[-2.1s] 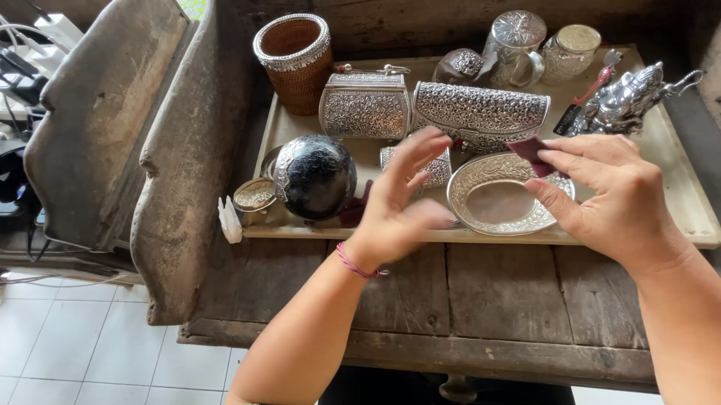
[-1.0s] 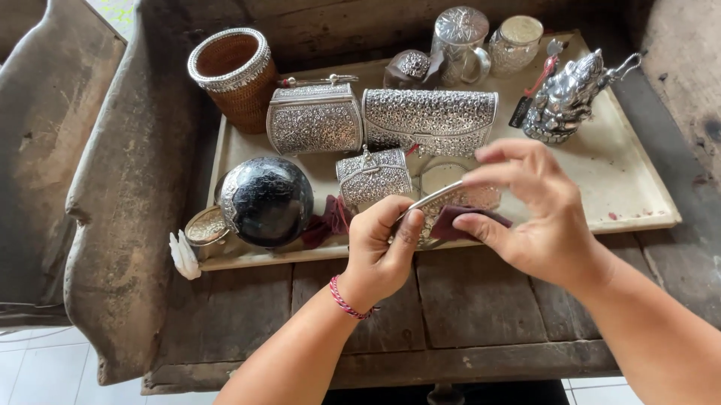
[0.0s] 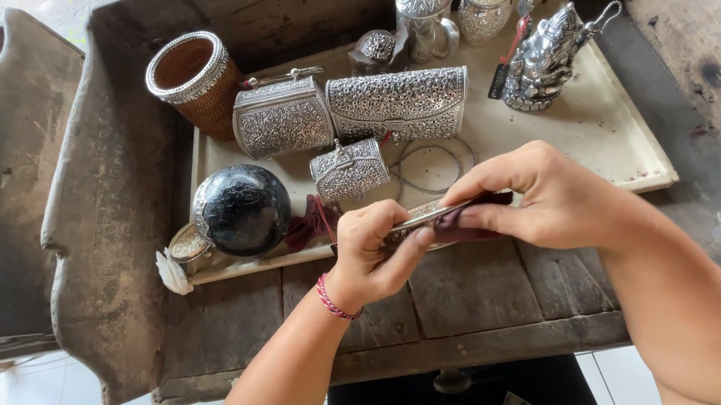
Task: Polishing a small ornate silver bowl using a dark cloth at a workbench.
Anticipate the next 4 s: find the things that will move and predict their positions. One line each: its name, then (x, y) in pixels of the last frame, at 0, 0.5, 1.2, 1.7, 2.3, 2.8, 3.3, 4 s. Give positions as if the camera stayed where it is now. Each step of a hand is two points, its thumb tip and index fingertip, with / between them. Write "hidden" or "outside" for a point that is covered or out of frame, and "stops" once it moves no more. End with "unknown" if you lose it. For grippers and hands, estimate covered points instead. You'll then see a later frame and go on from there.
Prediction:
ornate oval silver bowl: (437, 218) (438, 214) (435, 205) (436, 209) (435, 208) (428, 206) (428, 193) (427, 189)
dark maroon polishing cloth: (467, 219) (459, 215) (474, 202) (459, 202) (464, 197) (458, 198) (451, 194) (472, 176)
left hand: (426, 233)/(405, 239) (414, 221)/(407, 232) (404, 210)/(400, 221) (420, 217)/(411, 225) (415, 215)/(406, 224) (411, 212)/(403, 222) (402, 202)/(398, 215) (398, 198)/(396, 208)
right hand: (462, 220)/(444, 206) (449, 218)/(442, 206) (466, 207)/(442, 183) (452, 205)/(446, 199) (457, 201)/(448, 192) (448, 208)/(435, 191) (432, 220)/(435, 180) (465, 194)/(440, 154)

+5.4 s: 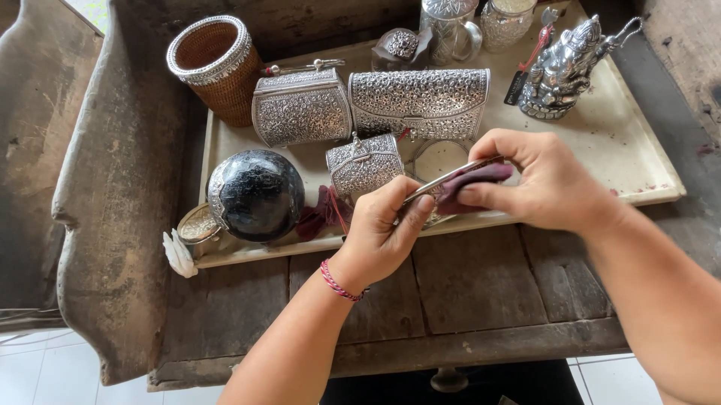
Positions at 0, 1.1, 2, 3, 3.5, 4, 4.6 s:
ornate oval silver bowl: (447, 189) (449, 190) (433, 176) (424, 210) (414, 219) (399, 213) (406, 205)
dark maroon polishing cloth: (470, 186) (491, 180) (454, 194) (489, 187) (500, 188) (473, 183) (478, 184)
left hand: (428, 202)/(426, 207) (424, 200)/(419, 205) (389, 173)/(395, 192) (398, 199)/(381, 224) (373, 191)/(368, 226) (365, 182)/(362, 220) (367, 175)/(369, 212)
right hand: (464, 199)/(469, 177) (485, 195)/(465, 163) (433, 226)/(446, 124) (457, 210)/(466, 196) (466, 217)/(466, 219) (443, 218)/(441, 211) (446, 217)/(437, 185)

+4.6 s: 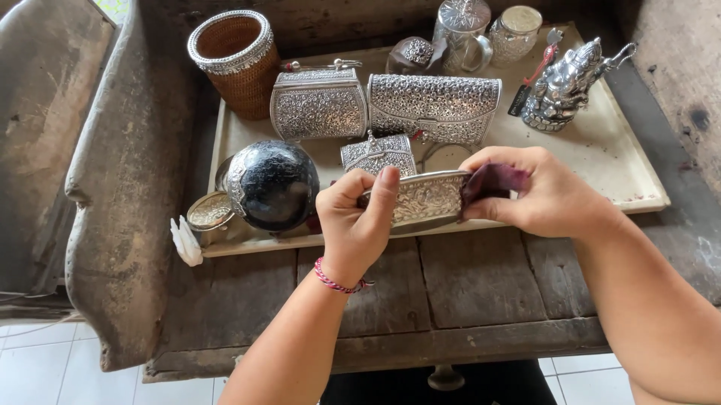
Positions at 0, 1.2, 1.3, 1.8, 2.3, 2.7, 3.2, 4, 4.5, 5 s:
ornate oval silver bowl: (425, 200) (437, 184) (440, 181) (446, 214) (442, 212) (455, 206) (450, 211) (449, 203) stops
dark maroon polishing cloth: (492, 183) (484, 174) (485, 167) (468, 212) (473, 196) (510, 172) (473, 197) (483, 193) (495, 190) (492, 187)
left hand: (390, 169)/(388, 206) (424, 196)/(405, 169) (431, 203)/(407, 182) (456, 233)/(449, 219) (453, 226)/(441, 217) (455, 225)/(427, 215) (460, 232)/(435, 220) (452, 223)/(434, 213) (439, 203)/(436, 211) (429, 192)/(425, 212)
right hand: (460, 214)/(453, 183) (468, 190)/(472, 154) (490, 166)/(482, 158) (436, 226)/(452, 207) (446, 215)/(478, 203) (499, 183)/(495, 168) (483, 207)/(466, 176) (464, 222)/(463, 179) (476, 211)/(467, 185) (483, 209)/(467, 180)

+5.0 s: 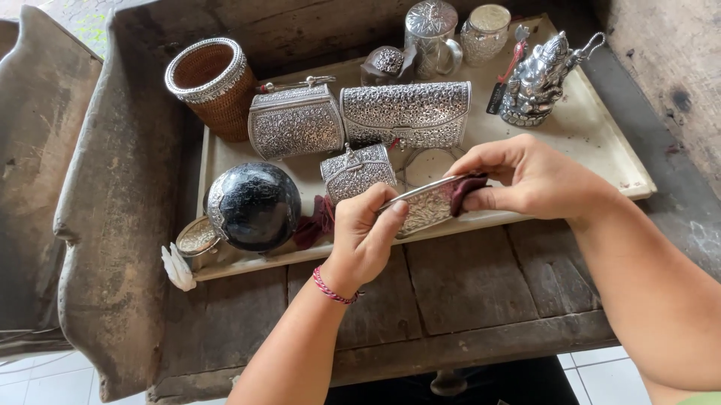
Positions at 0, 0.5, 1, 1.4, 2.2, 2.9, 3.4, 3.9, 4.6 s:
dark maroon polishing cloth: (465, 191) (471, 186) (467, 189) (444, 190) (463, 194) (478, 189) (478, 186) (470, 181) (447, 199)
left hand: (402, 202)/(401, 221) (403, 203)/(398, 220) (402, 203)/(403, 221) (427, 234)/(421, 197) (443, 236)/(430, 221) (438, 238)/(429, 221) (435, 228)/(424, 220) (420, 217)/(410, 209) (438, 227)/(427, 216)
right hand: (459, 213)/(441, 186) (471, 196)/(451, 183) (453, 213)/(445, 189) (429, 206)/(438, 179) (454, 211)/(449, 197) (470, 207)/(458, 187) (467, 203)/(457, 183) (455, 201)/(444, 161) (424, 219)/(440, 188)

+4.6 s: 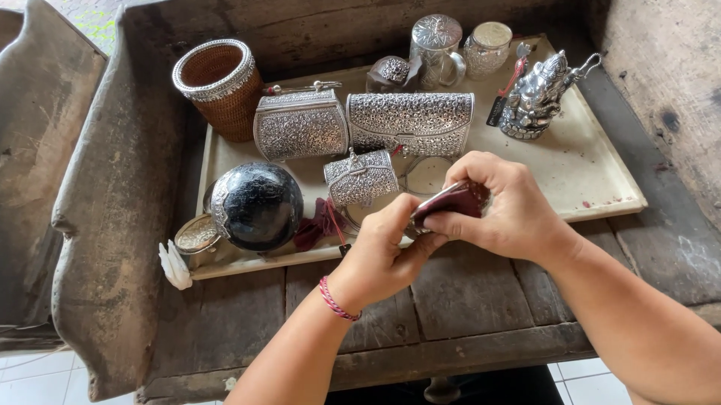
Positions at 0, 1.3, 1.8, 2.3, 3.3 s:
ornate oval silver bowl: (442, 208) (440, 210) (432, 203) (427, 195) (422, 195)
dark maroon polishing cloth: (451, 205) (482, 191) (467, 186) (457, 187) (452, 181)
left hand: (442, 232)/(432, 221) (434, 234)/(421, 224) (421, 225)/(414, 210) (413, 216)/(406, 197) (411, 214)/(406, 186)
right hand: (427, 224)/(444, 194) (469, 197)/(459, 188) (459, 202)/(453, 180) (445, 205)/(447, 172) (437, 193)/(443, 178)

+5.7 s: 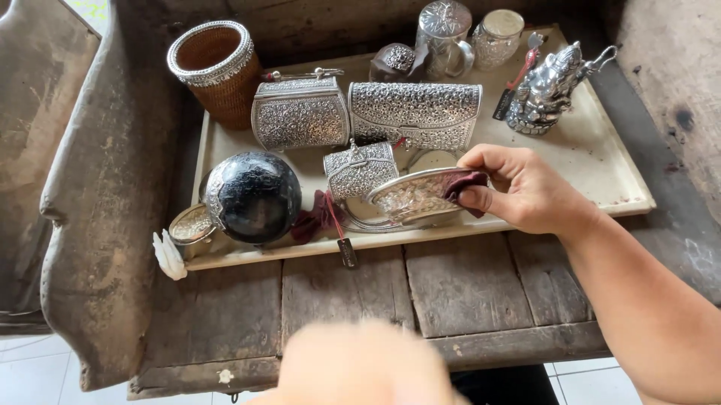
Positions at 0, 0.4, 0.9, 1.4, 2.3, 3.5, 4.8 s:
ornate oval silver bowl: (424, 196) (441, 194) (438, 202) (428, 190) (426, 193) (429, 205) (434, 204)
dark maroon polishing cloth: (466, 189) (469, 173) (463, 190) (451, 188) (473, 182) (463, 187) (475, 194)
right hand: (463, 200)/(454, 186) (463, 181)/(459, 184) (451, 207)/(458, 186) (440, 208)/(444, 169) (457, 197)/(447, 161) (454, 199)/(459, 187) (460, 200)/(453, 193)

